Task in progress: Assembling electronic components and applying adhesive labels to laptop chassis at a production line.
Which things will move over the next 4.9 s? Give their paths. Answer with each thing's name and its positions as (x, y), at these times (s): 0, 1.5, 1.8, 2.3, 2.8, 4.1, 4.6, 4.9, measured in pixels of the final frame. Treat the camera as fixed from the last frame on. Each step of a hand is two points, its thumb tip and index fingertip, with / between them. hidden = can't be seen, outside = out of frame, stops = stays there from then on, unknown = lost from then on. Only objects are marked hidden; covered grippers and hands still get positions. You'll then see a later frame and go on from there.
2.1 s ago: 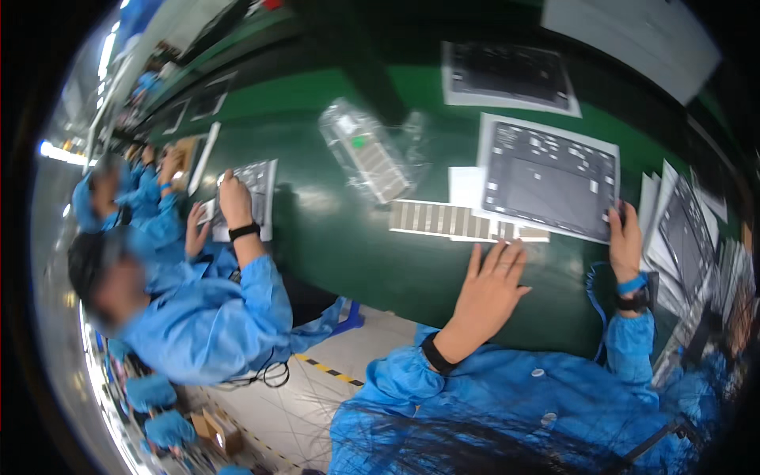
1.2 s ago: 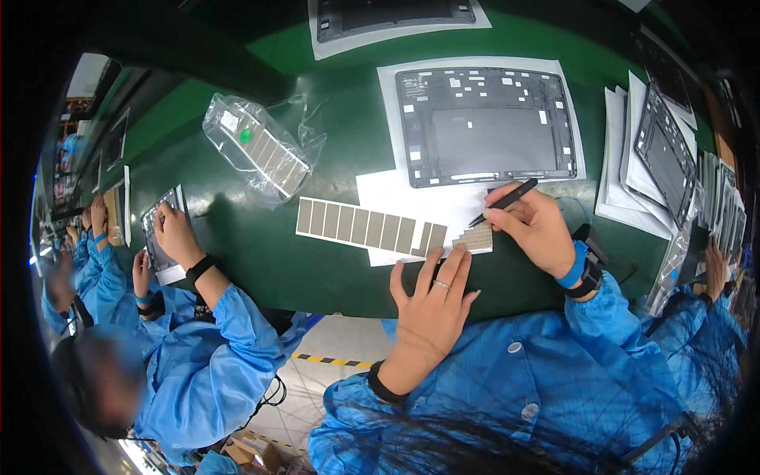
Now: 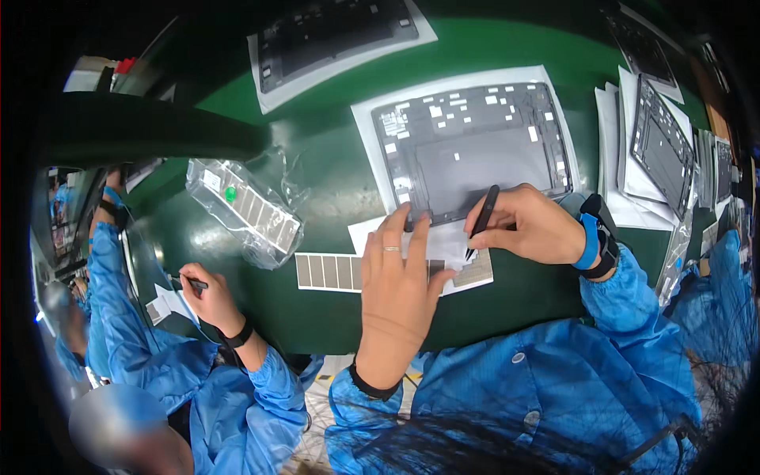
dark gray laptop chassis: (473, 150) (461, 149) (467, 148) (471, 147) (463, 163) (469, 149) (476, 159) (468, 165)
black tweezers: (483, 218) (470, 219) (480, 221) (490, 200) (472, 109) (464, 109) (481, 104) (483, 215)
left hand: (445, 268)/(423, 218) (456, 282)/(418, 211) (460, 288)/(417, 209) (468, 280)/(417, 206) (470, 255)/(431, 204) (461, 195)/(428, 141) (462, 177)/(430, 135) (399, 233)/(354, 176)
right hand: (477, 235)/(472, 222) (467, 242)/(461, 234) (474, 242)/(465, 233) (480, 216)/(471, 207) (444, 114)/(447, 110) (440, 113)/(443, 112) (460, 104)/(461, 103) (467, 238)/(464, 224)

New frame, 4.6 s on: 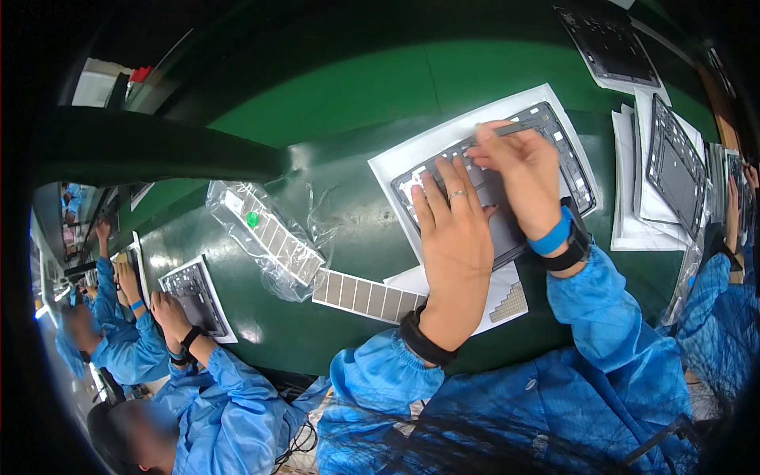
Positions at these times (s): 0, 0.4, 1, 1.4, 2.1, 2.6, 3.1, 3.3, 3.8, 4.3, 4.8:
dark gray laptop chassis: (496, 188) (489, 196) (489, 196) (489, 196) (489, 196) (489, 196) (489, 196) (489, 196) (489, 196) (481, 203) (447, 103)
white protective sheet: (484, 177) (479, 183) (479, 183) (479, 183) (479, 183) (479, 183) (479, 183) (479, 183) (479, 183) (478, 183) (424, 158)
black tweezers: (501, 131) (502, 245) (449, 293) (456, 303) (603, 163) (575, 155) (575, 164) (575, 164) (573, 161) (566, 118) (555, 76)
long strip of gray adhesive labels: (389, 303) (389, 303) (371, 306) (375, 303) (400, 304) (395, 300) stops
dark gray laptop chassis: (609, 47) (609, 47) (609, 47) (609, 47) (609, 47) (609, 47) (609, 47) (609, 47) (609, 47) (563, 28) (578, 8)
white protective sheet: (613, 56) (613, 56) (613, 56) (613, 56) (613, 56) (613, 56) (613, 56) (613, 56) (613, 56) (588, 47) (585, 47)
left hand: (481, 204)/(451, 162) (419, 261)/(375, 204) (452, 321)/(371, 279) (448, 321)/(371, 281) (429, 359)/(397, 276) (537, 243)/(533, 176) (537, 243)/(530, 176) (535, 243)/(532, 176) (533, 240)/(537, 179) (570, 227)/(559, 175) (538, 153)/(539, 118)
right hand: (481, 131)/(481, 129) (486, 267)/(483, 252) (435, 315)/(439, 302) (442, 321)/(443, 306) (586, 163)/(585, 154) (562, 156)/(561, 152) (556, 162)/(561, 159) (555, 163)/(561, 158) (557, 161)/(561, 157) (489, 49)/(509, 48) (536, 33)/(543, 32)

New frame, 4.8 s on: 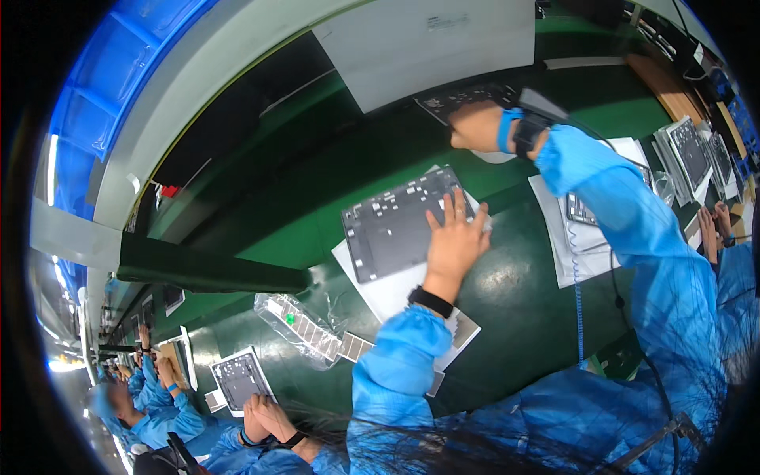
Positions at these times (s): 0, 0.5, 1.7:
dark gray laptop chassis: (401, 223) (373, 204) (372, 181)
white protective sheet: (398, 264) (379, 251) (385, 223)
black tweezers: (472, 173) (455, 146) hidden
dark gray laptop chassis: (475, 104) (470, 124) (455, 131)
white protective sheet: (489, 137) (488, 149) (472, 148)
left hand: (487, 232)/(481, 204) (452, 210)/(429, 182) (322, 205)/(309, 199)
right hand: (457, 137)/(466, 131) (466, 155)/(472, 148) (454, 166)/(463, 161)

